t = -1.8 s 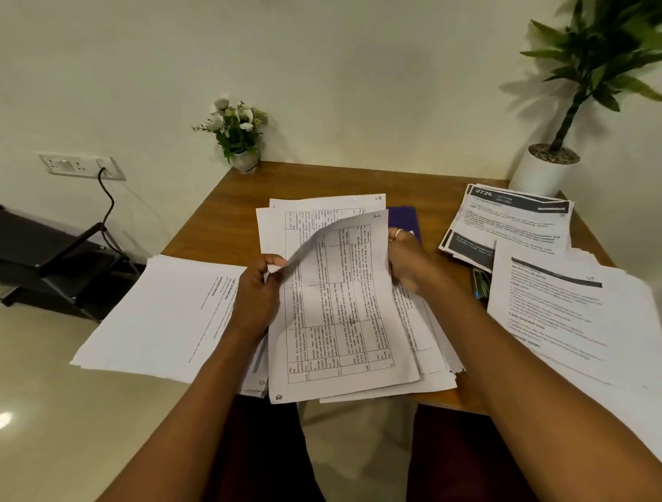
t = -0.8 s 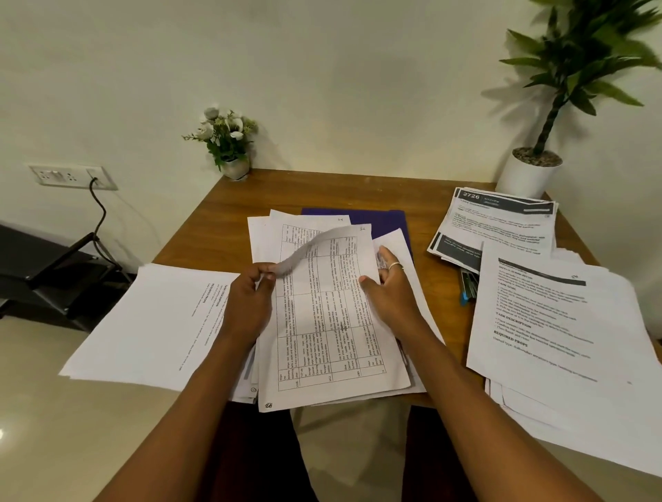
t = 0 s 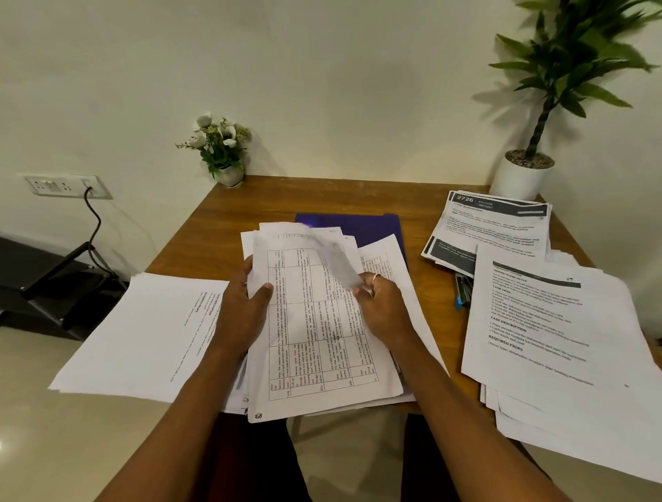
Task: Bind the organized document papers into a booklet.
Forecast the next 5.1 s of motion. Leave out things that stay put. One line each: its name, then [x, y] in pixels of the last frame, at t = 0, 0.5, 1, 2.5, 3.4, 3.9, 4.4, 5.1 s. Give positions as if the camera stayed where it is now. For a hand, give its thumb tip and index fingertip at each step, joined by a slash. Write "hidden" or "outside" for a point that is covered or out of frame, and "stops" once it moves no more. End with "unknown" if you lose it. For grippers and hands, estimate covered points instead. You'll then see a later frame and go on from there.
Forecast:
stack of table-printed papers: [316, 323] [314, 324] [314, 324] [316, 318] [316, 319] [315, 326] [311, 340] [300, 356]
table-printed sheet: [409, 300] [408, 301] [408, 299] [401, 303] [451, 221] [416, 214] [378, 251] [362, 267]
right hand: [354, 285]/[354, 275] [351, 290]/[345, 285] [346, 296]/[351, 292] [417, 264]/[417, 266] [511, 210]/[507, 207] [474, 217]/[473, 209] [432, 241]/[429, 230] [412, 250]/[412, 243]

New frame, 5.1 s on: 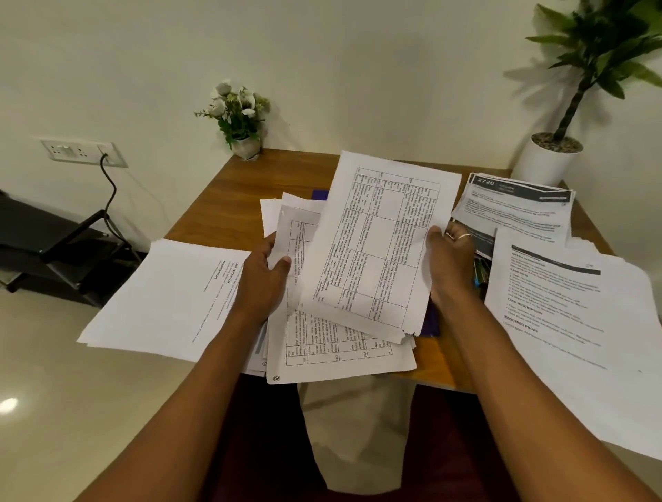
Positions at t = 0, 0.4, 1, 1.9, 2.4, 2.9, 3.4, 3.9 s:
stack of table-printed papers: [316, 326] [333, 296] [328, 344] [328, 353] [294, 349] [327, 296] [328, 295] [328, 282]
table-printed sheet: [381, 243] [400, 220] [353, 286] [352, 291] [348, 314] [337, 295] [331, 294] [327, 285]
left hand: [293, 255]/[284, 233] [290, 254]/[285, 233] [305, 254]/[291, 250] [302, 259]/[290, 235] [282, 261]/[293, 246] [295, 253]/[289, 235] [281, 238]/[290, 236] [296, 251]/[270, 216]
right hand: [433, 228]/[433, 221] [418, 260]/[438, 244] [284, 391]/[308, 412] [335, 267]/[339, 231] [363, 273]/[363, 243] [384, 264]/[381, 248] [376, 280]/[373, 270] [363, 261]/[398, 231]

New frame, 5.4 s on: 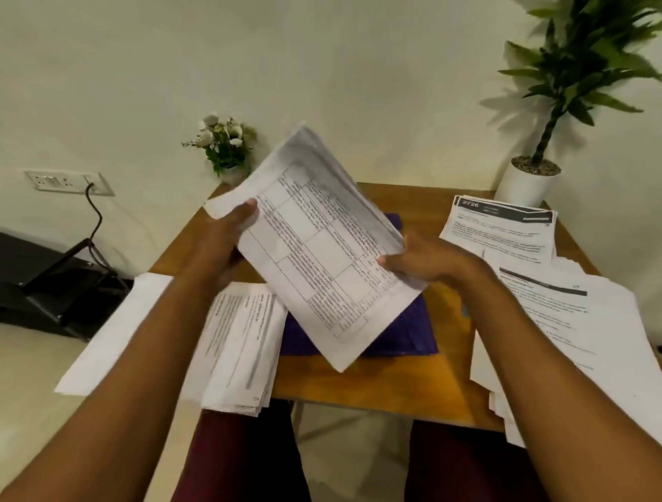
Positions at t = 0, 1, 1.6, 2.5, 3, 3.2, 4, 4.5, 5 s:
stack of table-printed papers: [316, 248] [265, 236] [251, 237] stops
stack of text pages with dark header stripe: [569, 331] [569, 331] [569, 331] [536, 349] [544, 352] [543, 351] [619, 349] [641, 309] [427, 325]
left hand: [255, 204]/[255, 197] [202, 234]/[199, 222] [282, 228]/[280, 216] [524, 347]/[520, 340] [536, 353]/[518, 335] [533, 355]/[516, 335] [517, 357]/[506, 346] [530, 323]/[517, 353] [410, 298]/[417, 295]
right hand: [375, 262]/[384, 252] [300, 245]/[304, 236] [379, 248]/[376, 240] [609, 372]/[654, 360] [631, 390]/outside [631, 390]/[660, 363] outside outside [557, 364]/[553, 350]

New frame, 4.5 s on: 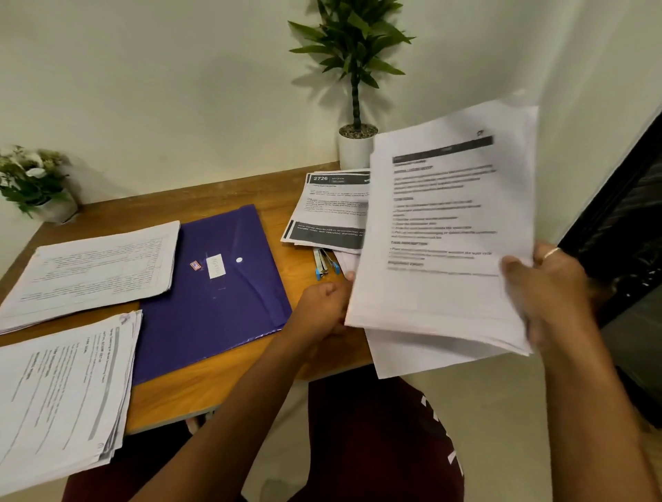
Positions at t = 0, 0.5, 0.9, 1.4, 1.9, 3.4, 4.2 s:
stack of text pages with dark header stripe: [447, 228] [300, 299] [286, 312] [288, 312] [287, 313] [264, 307] [267, 319]
text sheet with dark header stripe: hidden hidden hidden hidden hidden [233, 212] [228, 225]
left hand: [350, 268]/[355, 297] [253, 281]/[260, 277] [240, 298]/[246, 293] [239, 299]/[248, 295] [239, 301]/[246, 295] [186, 310]/[190, 299] [190, 314]/[182, 297]
right hand: [507, 261]/[497, 249] [383, 294]/[380, 284] [422, 295]/[462, 274] [395, 284]/[429, 265] [422, 269]/[435, 261] [305, 288]/[307, 275] [306, 289]/[309, 280]

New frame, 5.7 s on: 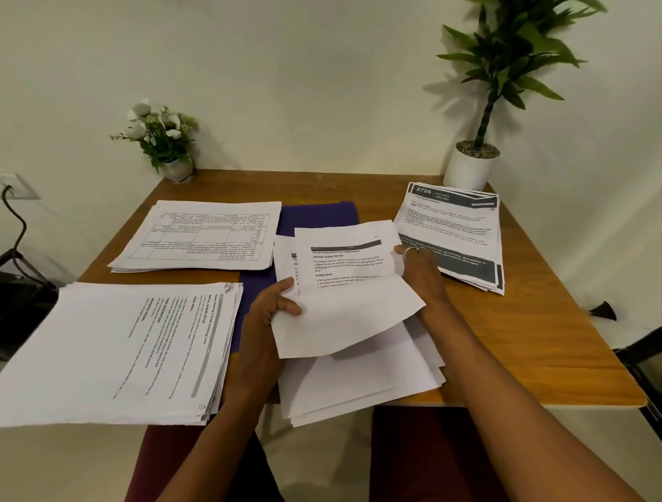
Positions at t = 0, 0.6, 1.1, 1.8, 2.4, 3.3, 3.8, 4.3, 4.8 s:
stack of text pages with dark header stripe: [352, 331] [355, 337] [346, 323] [356, 334] [344, 330] [349, 335] [351, 339] [346, 332] [336, 336]
text sheet with dark header stripe: [349, 264] [344, 253] [426, 215] [476, 157] [344, 336] [349, 341] [350, 343] [346, 327] [325, 325]
text sheet with dark header stripe: hidden hidden hidden hidden [383, 255] [376, 250] [379, 251] [397, 257] [448, 183]
left hand: [296, 320]/[296, 311] [301, 313]/[296, 308] [282, 295]/[270, 282] [275, 299]/[256, 264] [285, 299]/[293, 287] [280, 302]/[293, 292] [284, 301]/[293, 285] [276, 301]/[289, 298] [273, 300]/[280, 288]
right hand: [394, 265]/[400, 255] [397, 252]/[397, 262] [484, 210]/[478, 207] [544, 192]/[535, 194] [365, 276]/[367, 269] [375, 261]/[394, 241] [378, 253]/[387, 258] [428, 220]/[426, 214] [535, 133]/[529, 147]

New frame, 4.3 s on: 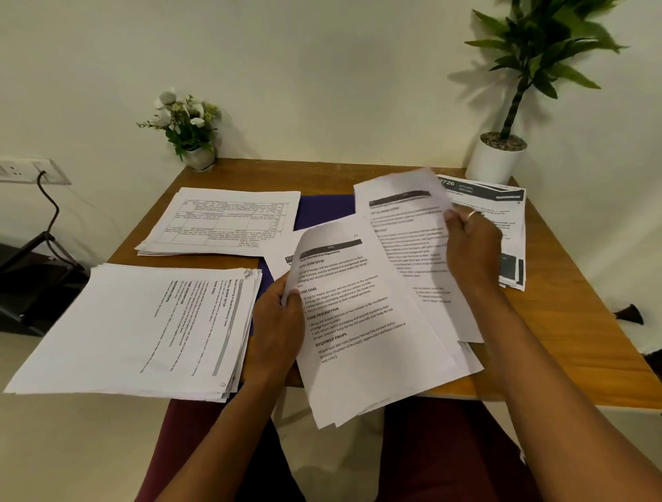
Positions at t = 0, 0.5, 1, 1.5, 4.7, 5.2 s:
stack of text pages with dark header stripe: [362, 321] [352, 324] [356, 319] [363, 322] [360, 329] [362, 352]
text sheet with dark header stripe: [362, 316] [342, 313] hidden hidden hidden hidden
text sheet with dark header stripe: [416, 248] [474, 172] [351, 319] [363, 332] [366, 355] [362, 373]
left hand: [294, 287]/[307, 285] [292, 286]/[298, 275] [290, 274]/[308, 284] [290, 291]/[305, 282] [291, 300]/[297, 302] [305, 299]/[315, 301]
right hand: [449, 211]/[447, 206] [569, 122]/[563, 136] [382, 263]/[385, 249] [416, 240]/[409, 239] [431, 217]/[431, 221] [534, 167]/[543, 155]

